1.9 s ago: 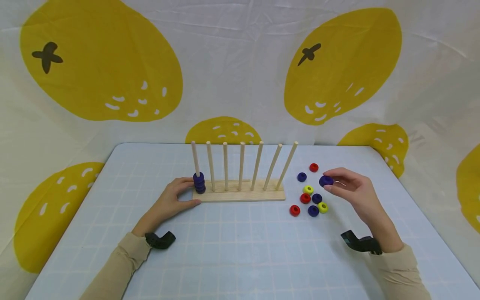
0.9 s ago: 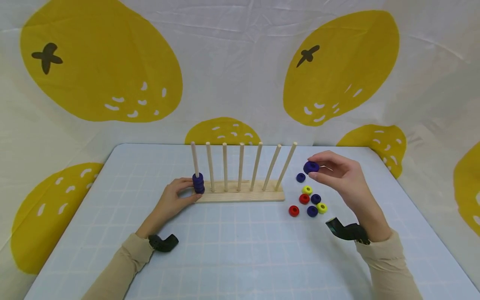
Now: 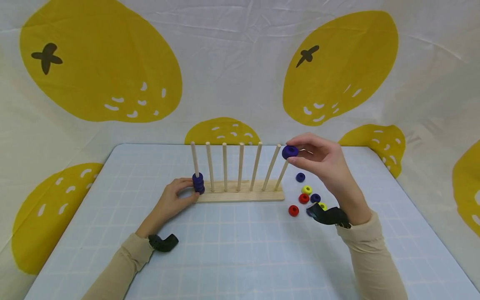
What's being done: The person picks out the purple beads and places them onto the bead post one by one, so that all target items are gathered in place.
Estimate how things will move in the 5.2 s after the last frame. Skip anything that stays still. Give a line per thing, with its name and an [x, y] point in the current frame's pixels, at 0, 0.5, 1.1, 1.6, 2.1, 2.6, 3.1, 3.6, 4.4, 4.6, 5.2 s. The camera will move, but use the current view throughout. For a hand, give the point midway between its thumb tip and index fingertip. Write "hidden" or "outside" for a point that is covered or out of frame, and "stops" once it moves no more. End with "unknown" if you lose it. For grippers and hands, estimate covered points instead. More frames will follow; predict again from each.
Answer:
purple bead: [290, 152] [282, 147] [264, 134] [251, 125] [230, 120] [213, 124] [200, 129] [193, 139] [194, 151] [194, 154] [197, 173]
right hand: [290, 153] [281, 147] [263, 135] [249, 125] [229, 119] [212, 122] [198, 128] [191, 139] [189, 150] stops

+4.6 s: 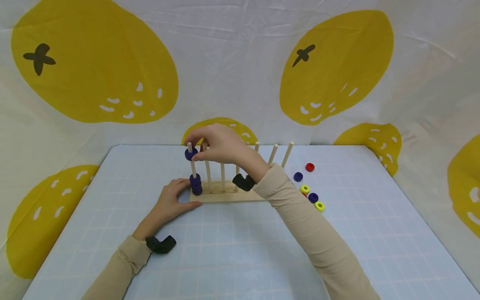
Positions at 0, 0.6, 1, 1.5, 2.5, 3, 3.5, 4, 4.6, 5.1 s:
purple bead: [191, 154] [195, 173] stops
right hand: [186, 152] [187, 152] [187, 141] [203, 130] [248, 147] [272, 154] [293, 158] [315, 158] [320, 171] [314, 192]

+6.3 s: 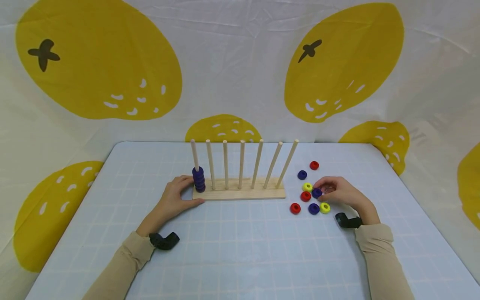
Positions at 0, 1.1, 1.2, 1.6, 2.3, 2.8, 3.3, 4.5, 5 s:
purple bead: [317, 193] [318, 187] [318, 186] [317, 180] [316, 171] [313, 170] [311, 168] [309, 168] [303, 172]
right hand: [317, 195] [318, 188] [318, 187] [317, 181] [317, 171] [314, 170] [313, 168] [310, 168] [303, 172]

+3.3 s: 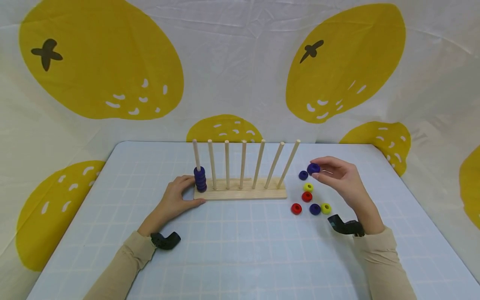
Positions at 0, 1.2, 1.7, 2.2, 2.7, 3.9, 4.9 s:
purple bead: [313, 168] [310, 168] [305, 172] [293, 173] [287, 166] [271, 141] [238, 127]
right hand: [314, 169] [311, 168] [305, 172] [293, 175] [285, 168] [269, 143] [234, 126]

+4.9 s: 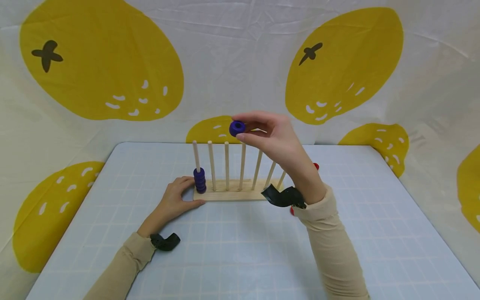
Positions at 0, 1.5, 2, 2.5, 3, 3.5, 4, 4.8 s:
purple bead: [238, 128] [194, 136] [194, 145] [195, 149] [198, 167] stops
right hand: [234, 128] [189, 136] [190, 146] [192, 152] [192, 151] [191, 141] [208, 135] [245, 143]

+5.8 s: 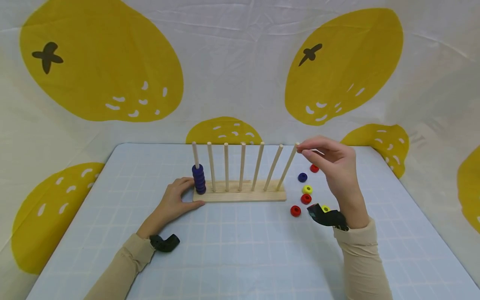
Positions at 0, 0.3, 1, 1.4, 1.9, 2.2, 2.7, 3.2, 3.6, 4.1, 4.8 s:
purple bead: [302, 178] [302, 178] [302, 178] [302, 178] [302, 178] [302, 177] [302, 180] [303, 179] [303, 175] [305, 168] [301, 158]
right hand: [304, 149] [313, 149] [312, 154] [306, 164] [304, 173] [303, 177] [300, 181] [300, 179] [301, 175] [303, 168] [299, 157]

